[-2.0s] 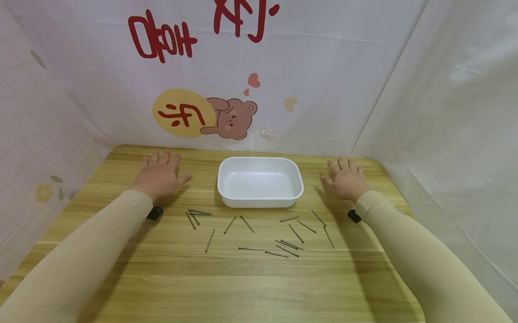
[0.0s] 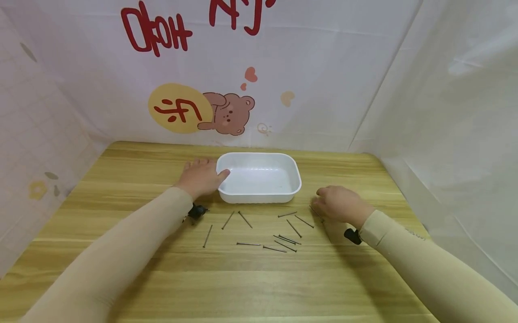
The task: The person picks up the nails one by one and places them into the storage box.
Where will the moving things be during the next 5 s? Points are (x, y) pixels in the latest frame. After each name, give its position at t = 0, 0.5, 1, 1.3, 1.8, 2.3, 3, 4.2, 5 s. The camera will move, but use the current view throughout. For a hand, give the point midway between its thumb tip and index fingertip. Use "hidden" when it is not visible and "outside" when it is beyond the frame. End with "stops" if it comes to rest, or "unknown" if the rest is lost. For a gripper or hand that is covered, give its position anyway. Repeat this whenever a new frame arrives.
thin metal nail: (316, 214) (315, 213) (313, 205) (313, 205) (319, 197) (295, 170) (256, 162) (248, 179) (248, 179)
right hand: (319, 203) (319, 213) (322, 213) (322, 212) (322, 198) (299, 173) (260, 163) (248, 174) (249, 174)

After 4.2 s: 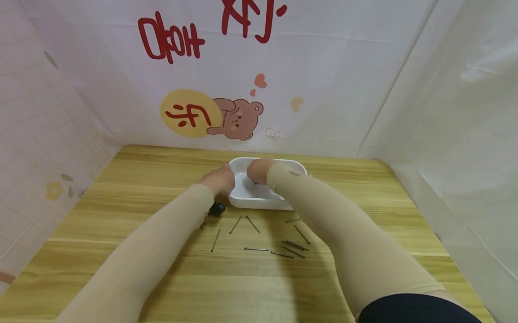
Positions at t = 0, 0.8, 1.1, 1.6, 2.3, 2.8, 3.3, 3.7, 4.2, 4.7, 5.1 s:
right hand: (256, 178) (257, 178) (258, 179) (262, 179) (304, 182) (300, 219) (296, 222) stops

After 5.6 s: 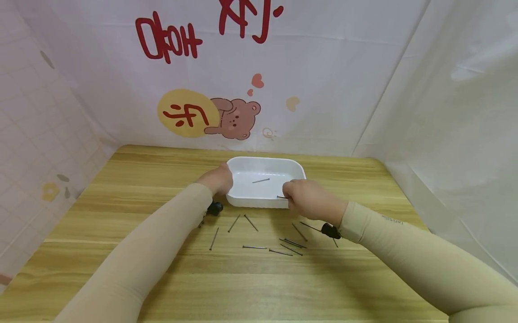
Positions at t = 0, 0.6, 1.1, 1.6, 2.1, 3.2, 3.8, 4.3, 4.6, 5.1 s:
thin metal nail: (284, 197) (272, 174) (265, 166) (257, 168) (252, 173) (252, 182) (253, 181) stops
right hand: (292, 201) (278, 175) (272, 167) (262, 167) (257, 171) (256, 179) (256, 179) (263, 170) (288, 189) (312, 221)

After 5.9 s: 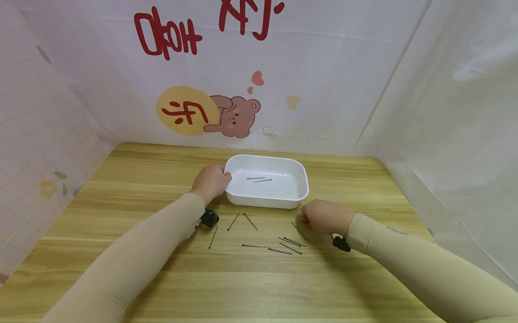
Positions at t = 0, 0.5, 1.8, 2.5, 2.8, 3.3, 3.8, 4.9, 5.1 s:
thin metal nail: (305, 223) (305, 223) (305, 224) (292, 192) (285, 180) (273, 169) (259, 174) (259, 187) (259, 187)
right hand: (310, 225) (310, 224) (311, 226) (301, 196) (292, 182) (278, 171) (264, 176) (259, 185) (258, 184)

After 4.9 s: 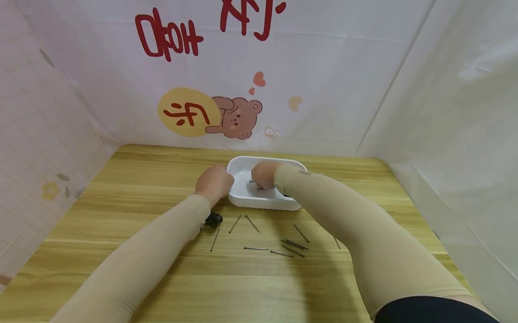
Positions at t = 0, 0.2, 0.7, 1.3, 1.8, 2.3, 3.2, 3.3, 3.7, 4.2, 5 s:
thin metal nail: (337, 242) (337, 242) (337, 242) (337, 242) (337, 242) (337, 242) (328, 236) (328, 236) (328, 234) (323, 202) (273, 165)
right hand: (261, 186) (261, 186) (261, 185) (266, 182) (315, 194) (340, 237) (340, 236) (339, 236) (342, 235) (332, 207) (280, 165)

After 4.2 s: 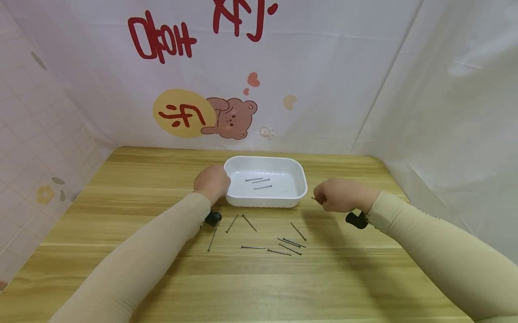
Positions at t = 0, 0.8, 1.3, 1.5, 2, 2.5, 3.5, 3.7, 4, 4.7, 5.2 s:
thin metal nail: (317, 200) (267, 164) (254, 171) (256, 179) (257, 183) stops
right hand: (327, 205) (275, 164) (261, 169) (261, 176) (261, 180) (260, 180) (260, 180) (263, 179) (261, 176) (294, 202) (304, 232)

